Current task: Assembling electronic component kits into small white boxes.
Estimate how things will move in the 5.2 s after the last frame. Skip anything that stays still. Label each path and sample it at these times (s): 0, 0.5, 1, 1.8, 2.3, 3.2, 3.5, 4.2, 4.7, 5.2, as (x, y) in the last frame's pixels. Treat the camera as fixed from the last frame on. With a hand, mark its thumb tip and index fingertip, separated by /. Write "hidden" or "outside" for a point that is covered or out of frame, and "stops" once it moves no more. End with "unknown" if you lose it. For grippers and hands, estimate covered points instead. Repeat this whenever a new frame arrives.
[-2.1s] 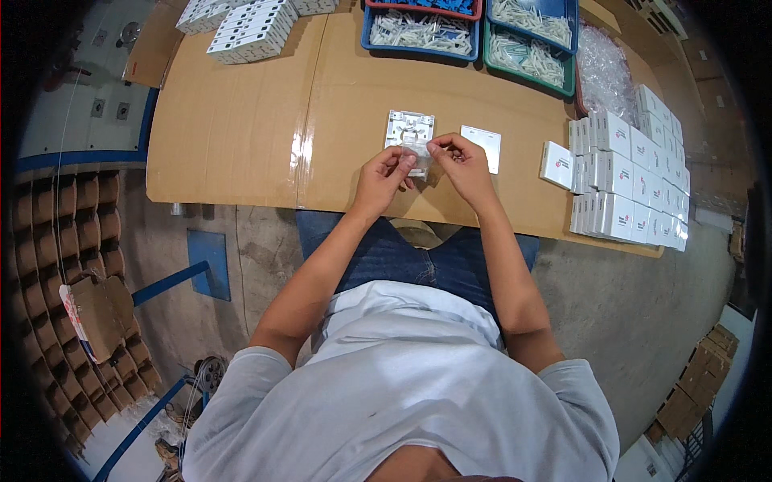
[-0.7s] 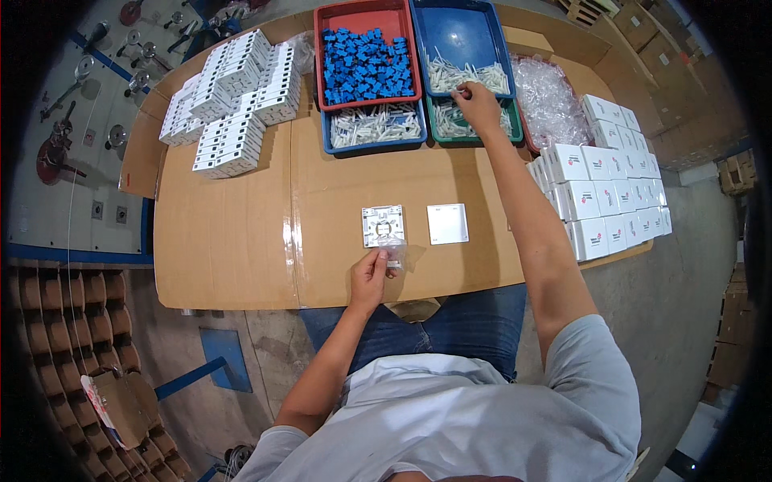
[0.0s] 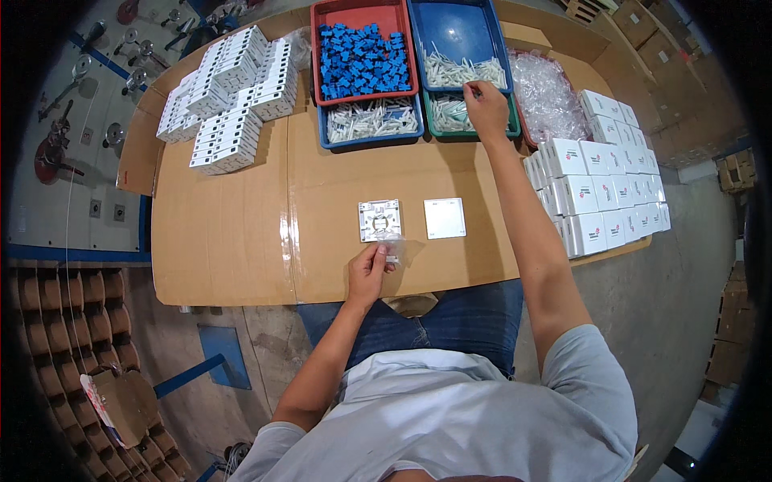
thin white plastic sleeve: hidden (452, 152) (411, 223) hidden hidden hidden hidden hidden hidden hidden
right hand: (465, 87)/(468, 87) (449, 155)/(451, 152) (427, 222)/(426, 218) (406, 237)/(404, 231) (404, 241)/(403, 233) (408, 246)/(407, 241) (409, 247)/(414, 244) (411, 233)/(409, 224) (412, 235)/(409, 233) (413, 238)/(407, 238)

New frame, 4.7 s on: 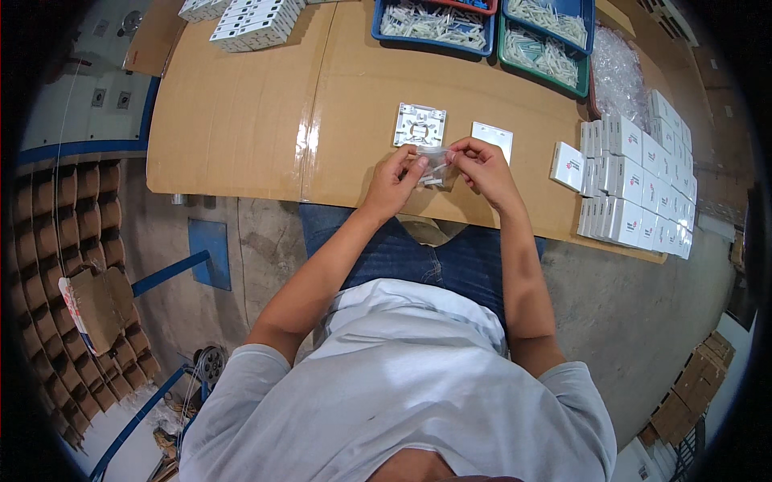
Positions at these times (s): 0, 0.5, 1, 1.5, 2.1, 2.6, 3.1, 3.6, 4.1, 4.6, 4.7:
small clear plastic bag: (433, 167) (433, 170) (429, 173) (430, 176) (432, 168) (437, 160) (424, 141) (420, 131) stops
left hand: (424, 159)/(424, 161) (420, 157)/(425, 160) (420, 159)/(424, 162) (426, 164)/(429, 166) (436, 177)/(431, 157) (431, 166)/(432, 152) (415, 147)/(412, 134) (410, 140)/(407, 129) (408, 140)/(409, 129) (406, 141)/(405, 133) (408, 142)/(406, 135)
right hand: (450, 155)/(447, 153) (450, 159)/(444, 157) (442, 162)/(441, 160) (435, 162)/(433, 163) (450, 159)/(443, 154) (457, 155)/(448, 153) (440, 144)/(439, 135) (433, 134)/(434, 126) (434, 142)/(434, 134) stops

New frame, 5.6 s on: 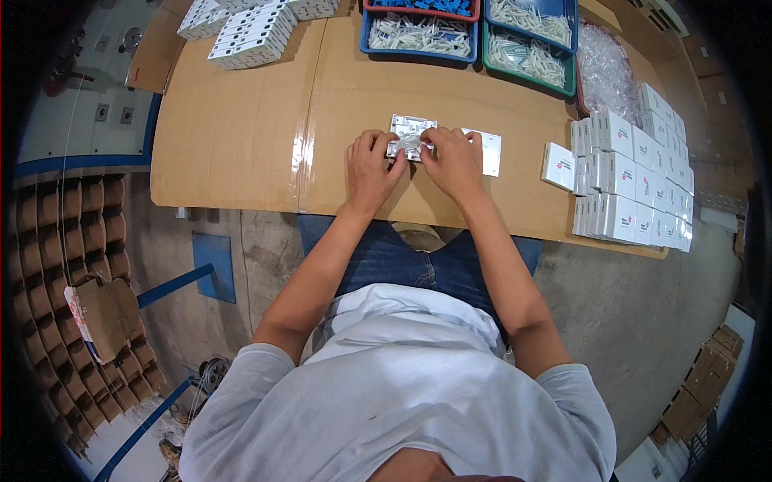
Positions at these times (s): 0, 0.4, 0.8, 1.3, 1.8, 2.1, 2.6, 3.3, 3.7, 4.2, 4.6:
left hand: (399, 153)/(395, 144) (405, 153)/(399, 143) (399, 150)/(394, 143) (399, 151)/(396, 145) (403, 154)/(396, 149) (402, 152)/(390, 136) (416, 169)/(394, 122) (418, 172)/(396, 124) stops
right hand: (425, 150)/(426, 143) (423, 150)/(427, 149) (421, 147)/(430, 147) (415, 147)/(428, 149) (423, 151)/(429, 150) (429, 153)/(431, 153) (439, 154)/(437, 146) (447, 142)/(445, 134) (460, 59)/(460, 52) outside outside

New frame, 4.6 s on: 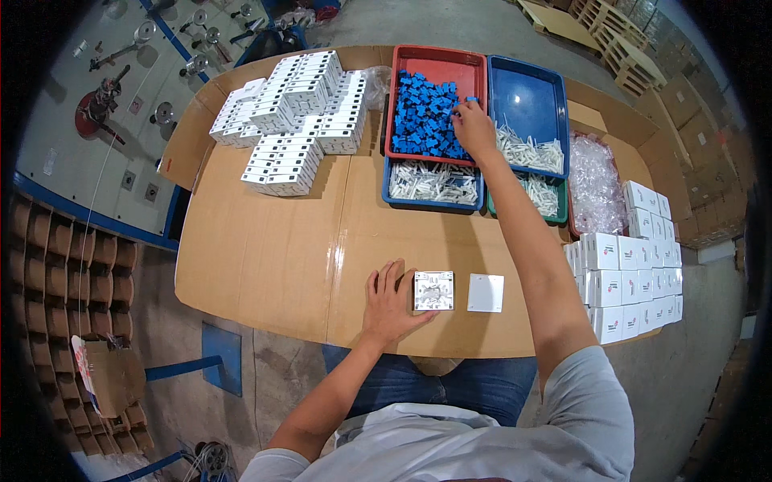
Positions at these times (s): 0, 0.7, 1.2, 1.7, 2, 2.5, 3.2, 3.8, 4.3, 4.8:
small blue connector: hidden (472, 156) (462, 217) (438, 285) (433, 283) (437, 279) (421, 278) stops
right hand: (451, 120)/(452, 112) (483, 167)/(473, 150) (473, 223)/(461, 209) (445, 291)/(439, 278) (436, 296)/(438, 271) (437, 292)/(436, 271) (427, 285)/(423, 271) (427, 286)/(422, 271) (424, 291)/(420, 275) (426, 295)/(424, 274)

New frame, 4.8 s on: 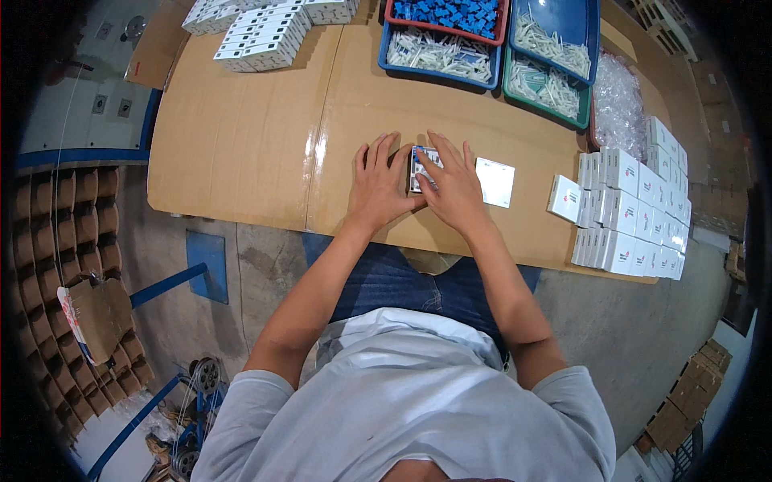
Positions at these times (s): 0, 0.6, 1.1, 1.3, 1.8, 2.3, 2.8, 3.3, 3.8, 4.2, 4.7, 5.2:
small clear plastic bag: (427, 173) (427, 173) (428, 174) (437, 188) (439, 196) (437, 205) hidden hidden hidden hidden hidden hidden
white square plastic box base: (426, 171) (426, 171) (428, 169) (436, 181) (439, 191) (438, 199) (434, 199) (436, 201) (439, 202) (440, 202) (442, 198) (434, 187)
white square lid with logo: (495, 182) (488, 178) (524, 192) (536, 199) (517, 200) (476, 205) (447, 211) (446, 213) (444, 210) (443, 209) (444, 203) (436, 190)
small blue connector: (419, 153) (419, 150) (413, 147) (421, 156) (424, 170) (429, 177) (433, 180) hidden hidden hidden hidden hidden
left hand: (426, 194)/(410, 144) (431, 193)/(409, 143) (424, 199)/(411, 141) (436, 211)/(420, 150) (412, 175)/(436, 165) (416, 180)/(446, 173) (420, 179)/(453, 185) (423, 180)/(454, 186) (423, 181)/(454, 186) (424, 183)/(453, 190) (439, 208)/(445, 191) (429, 198)/(438, 188)
right hand: (424, 175)/(423, 151) (487, 190)/(511, 192) (531, 186)/(531, 175) (545, 187)/(529, 168) (546, 186)/(508, 166) (452, 217)/(481, 170) (433, 227)/(451, 172) (431, 228)/(449, 173) (429, 228)/(446, 173) (430, 230)/(445, 173) (430, 226)/(450, 169) (438, 213)/(442, 214)

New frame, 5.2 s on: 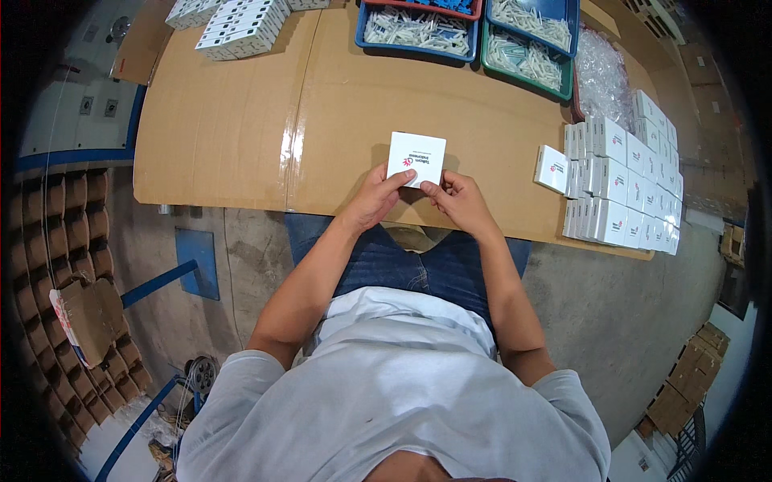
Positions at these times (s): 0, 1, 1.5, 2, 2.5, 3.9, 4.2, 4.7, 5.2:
white square plastic box base: (416, 160) (421, 168) (422, 173) (432, 175) (437, 181) (421, 173) (435, 168) (439, 164) (464, 155)
white square lid with logo: (416, 160) (420, 178) (422, 182) (432, 185) (436, 191) (420, 181) (433, 177) (439, 168) (461, 157)
left hand: (411, 171)/(420, 163) (414, 184)/(422, 167) (413, 191)/(421, 175) (423, 195)/(428, 163) (423, 196)/(428, 166) (414, 170)/(413, 147) (420, 180)/(418, 157) (424, 178)/(424, 154) (438, 200)/(442, 157)
right hand: (421, 188)/(426, 189) (425, 182)/(431, 165) (429, 188)/(426, 167) (436, 195)/(435, 173) (441, 202)/(443, 168) (434, 190)/(437, 167) (442, 185)/(445, 169) (451, 170)/(451, 157) (441, 170)/(458, 150)

